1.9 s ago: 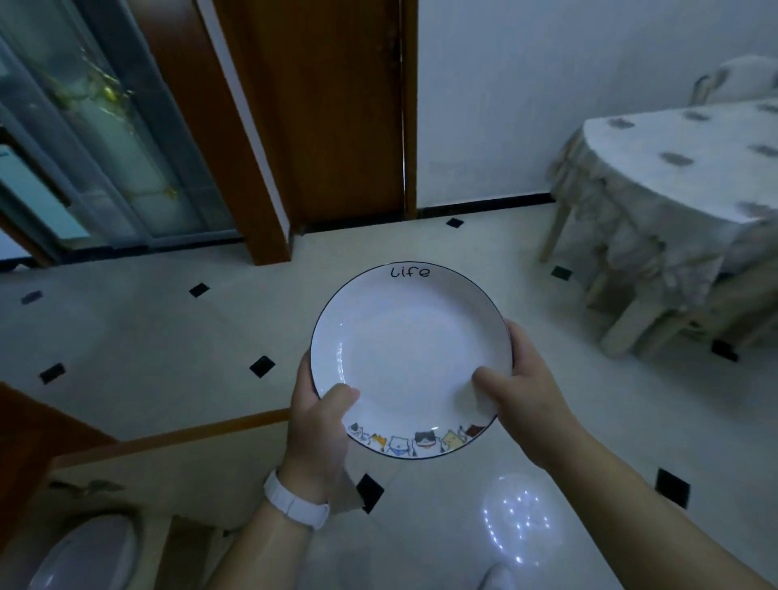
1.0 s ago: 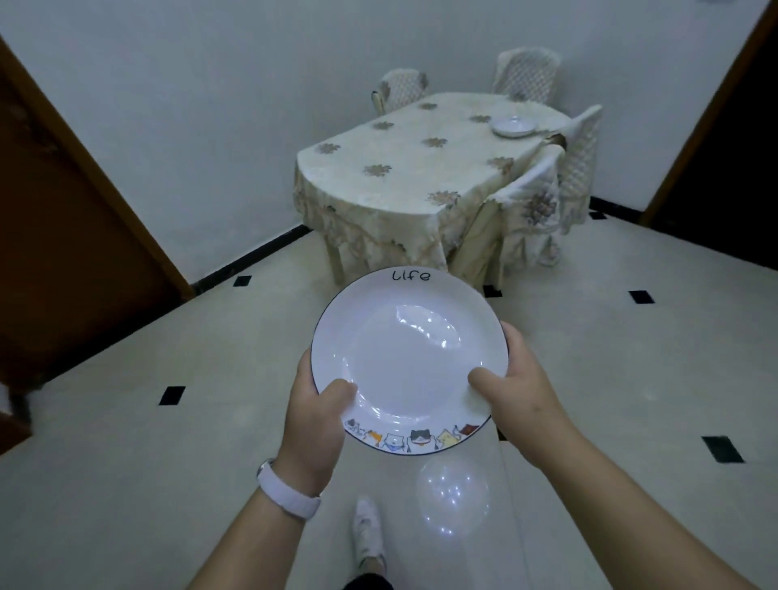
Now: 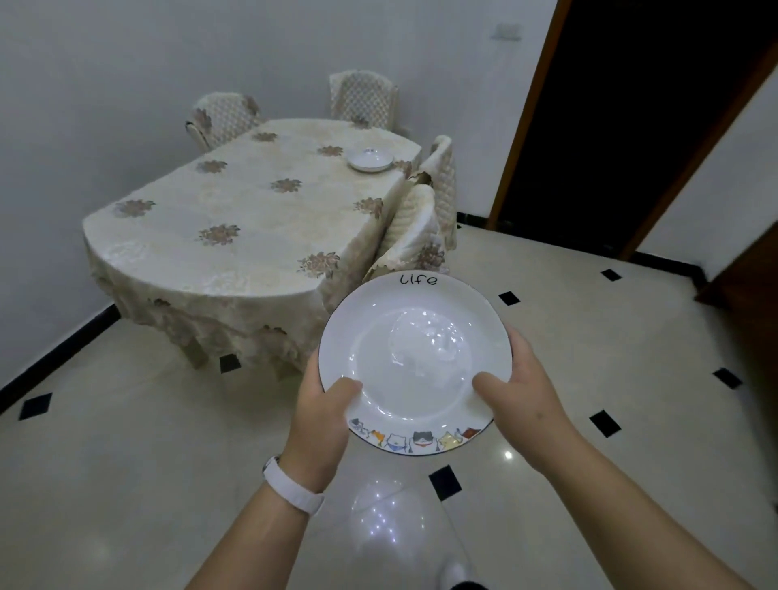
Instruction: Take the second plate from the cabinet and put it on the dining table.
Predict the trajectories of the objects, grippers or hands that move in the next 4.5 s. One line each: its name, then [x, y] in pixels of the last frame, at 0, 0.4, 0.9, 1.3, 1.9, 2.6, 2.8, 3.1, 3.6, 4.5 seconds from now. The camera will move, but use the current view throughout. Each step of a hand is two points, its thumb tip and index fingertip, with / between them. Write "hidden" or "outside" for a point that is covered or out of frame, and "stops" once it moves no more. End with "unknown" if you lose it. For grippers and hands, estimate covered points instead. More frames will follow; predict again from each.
white plate with cartoon cats: [415, 362] [460, 278] [510, 195] [467, 184] [391, 140] [343, 143] [333, 154] [322, 171] [311, 201] [312, 203]
left hand: [358, 386]/[358, 338] [415, 297]/[417, 265] [477, 203]/[472, 183] [436, 202]/[432, 180] [369, 157]/[364, 143] [330, 170]/[317, 163] [323, 181]/[311, 176] [313, 198]/[301, 190] [305, 224]/[292, 226] [304, 228]/[288, 233]
right hand: [479, 382]/[475, 330] [502, 298]/[502, 259] [540, 212]/[535, 189] [494, 199]/[489, 181] [417, 150]/[411, 134] [360, 150]/[347, 143] [348, 162]/[333, 158] [337, 181]/[323, 175] [329, 205]/[317, 200] [328, 208]/[318, 205]

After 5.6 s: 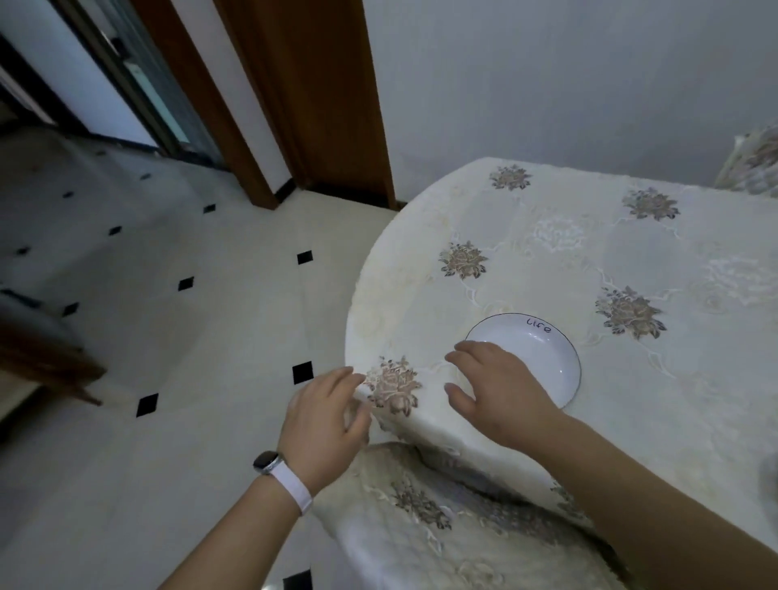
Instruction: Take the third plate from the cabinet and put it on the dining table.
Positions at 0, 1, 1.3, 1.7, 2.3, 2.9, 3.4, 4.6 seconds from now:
left hand: [364, 404]/[360, 383] outside outside outside outside outside outside outside
right hand: [449, 386]/[448, 356] outside outside outside outside outside outside outside

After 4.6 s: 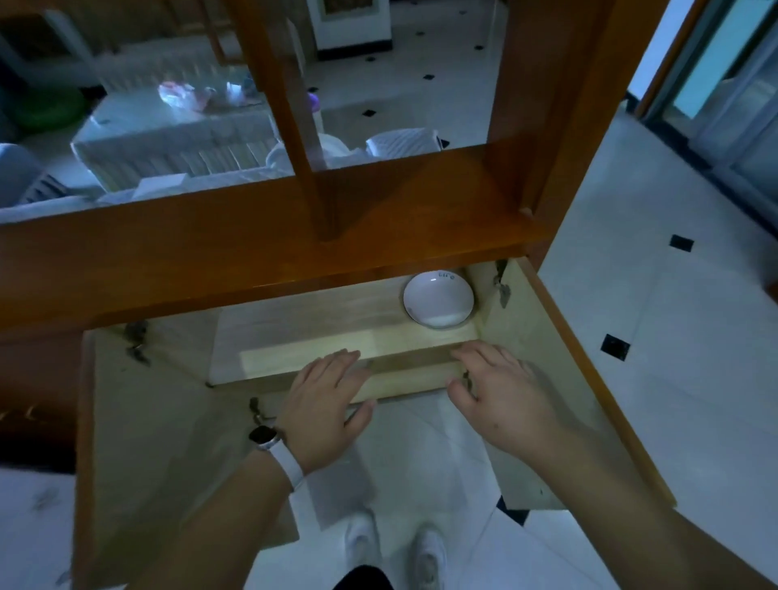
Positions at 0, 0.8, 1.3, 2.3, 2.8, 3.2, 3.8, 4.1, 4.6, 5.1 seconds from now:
white plate with cartoon cats: [438, 298] [438, 298] [438, 298] [430, 312] [422, 359] [425, 364] [496, 311] [566, 310] outside hidden
left hand: [370, 402]/[365, 380] [390, 330]/[392, 318] [408, 305]/[405, 307] [399, 310]/[403, 304] [381, 358]/[384, 347] [372, 372]/[374, 350] [432, 314]/[439, 264] [497, 291]/[520, 244] [698, 404]/outside outside
right hand: [451, 378]/[453, 352] [443, 332]/[455, 327] [452, 322]/[458, 329] [452, 336]/[454, 323] [455, 383]/[463, 365] [474, 386]/[480, 360] [563, 361]/[578, 308] [630, 385]/[665, 332] outside unknown

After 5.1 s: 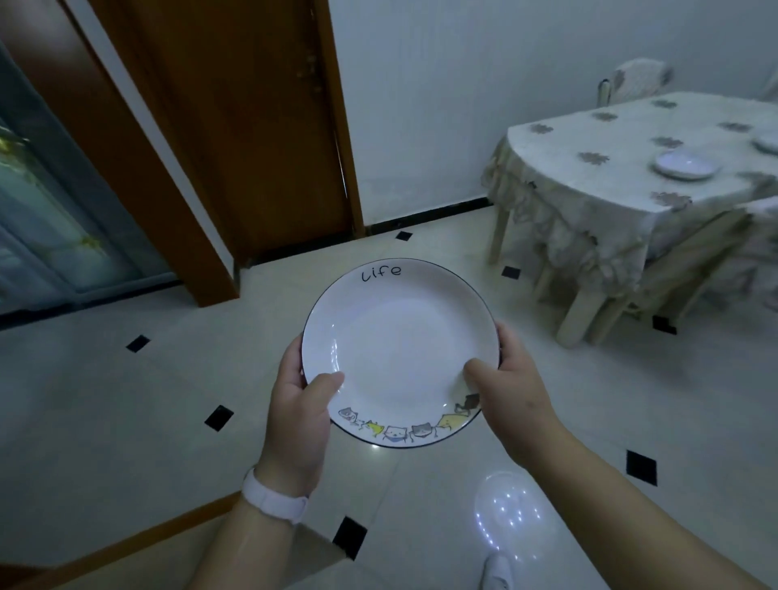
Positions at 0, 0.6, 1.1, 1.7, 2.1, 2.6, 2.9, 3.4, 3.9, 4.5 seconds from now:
white plate with cartoon cats: [400, 353] [569, 251] [537, 202] [479, 139] [496, 132] [534, 94] [541, 87] [540, 90] [552, 82] [577, 107]
left hand: [340, 379]/[337, 326] [518, 266]/[519, 225] [498, 210]/[499, 181] [451, 143]/[454, 120] [469, 137]/[474, 114] [512, 96]/[515, 80] [519, 86]/[523, 75] [519, 90]/[528, 75] [534, 78]/[546, 68] [560, 99]/[572, 92]
right hand: [471, 371]/[457, 326] [628, 273]/[615, 238] [580, 217]/[578, 188] [510, 150]/[507, 132] [522, 139]/[522, 122] [558, 98]/[559, 85] [562, 92]/[565, 77] [555, 92]/[560, 83] [560, 86]/[570, 78] [585, 112]/[597, 109]

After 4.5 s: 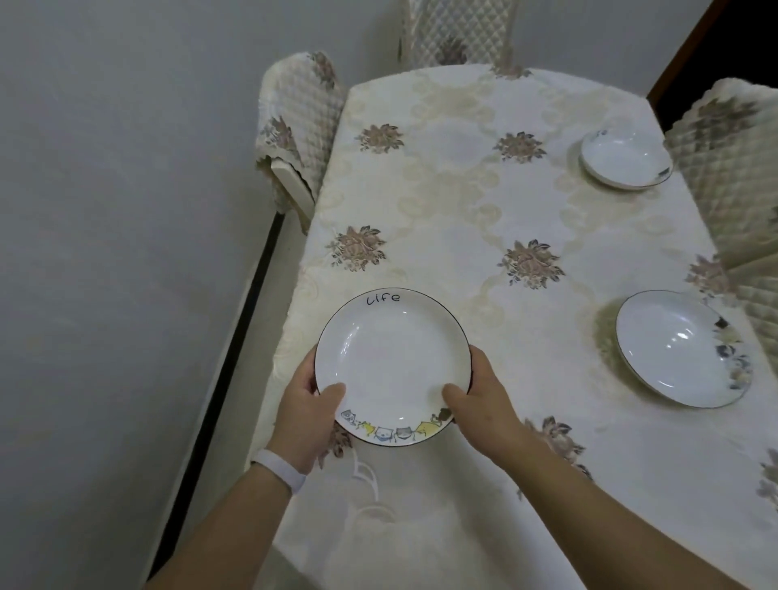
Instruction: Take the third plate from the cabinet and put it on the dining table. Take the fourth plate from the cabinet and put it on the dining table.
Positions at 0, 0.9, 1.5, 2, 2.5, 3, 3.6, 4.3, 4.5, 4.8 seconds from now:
white plate with cartoon cats: [393, 366] [384, 339] [387, 330] [387, 330] [387, 330] [387, 330] hidden hidden hidden hidden
left hand: [340, 393]/[340, 341] [344, 353]/[344, 324] [343, 357]/[342, 332] [445, 495]/[460, 441] outside unknown
right hand: [451, 391]/[451, 349] [427, 355]/[431, 333] [473, 370]/[477, 354] [610, 553]/[617, 501] outside unknown

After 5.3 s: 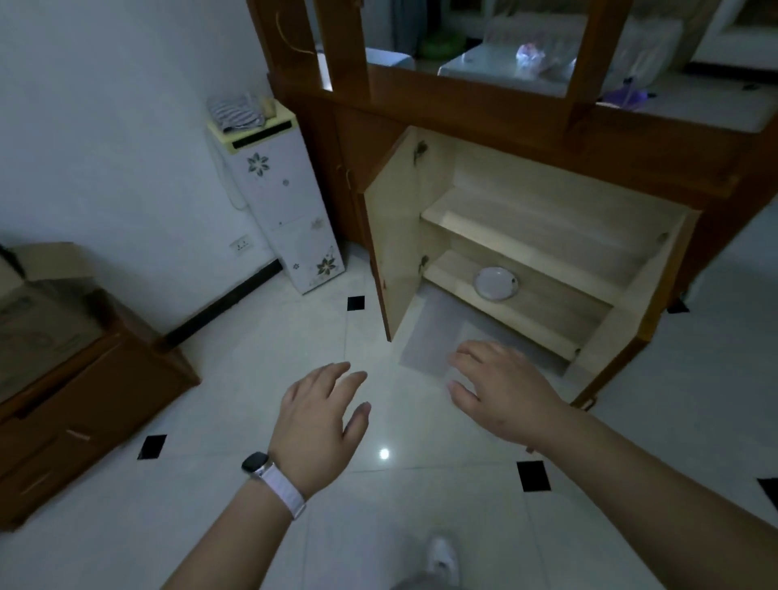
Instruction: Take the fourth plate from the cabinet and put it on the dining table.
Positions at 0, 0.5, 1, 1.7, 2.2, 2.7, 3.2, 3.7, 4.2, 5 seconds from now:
white plate with cartoon cats: [496, 283] [496, 283] [496, 283] [496, 283] [496, 283] [496, 283] [496, 283] [495, 283] [493, 284] [476, 293]
left hand: [363, 407]/[358, 385] [396, 301]/[397, 292] [392, 212]/[399, 205] [441, 203]/[450, 200] [464, 257]/[467, 254] [471, 296]/[474, 290] [472, 289]/[469, 287] [476, 280]/[480, 280] [477, 284]/[477, 277] [457, 298]/[462, 283]
right hand: [451, 382]/[450, 359] [475, 311]/[478, 298] [445, 226]/[454, 222] [466, 217]/[477, 213] [483, 265]/[489, 262] [493, 307]/[499, 300] [507, 298]/[512, 301] [511, 290]/[511, 294] [507, 294]/[510, 291] [491, 305]/[496, 295]

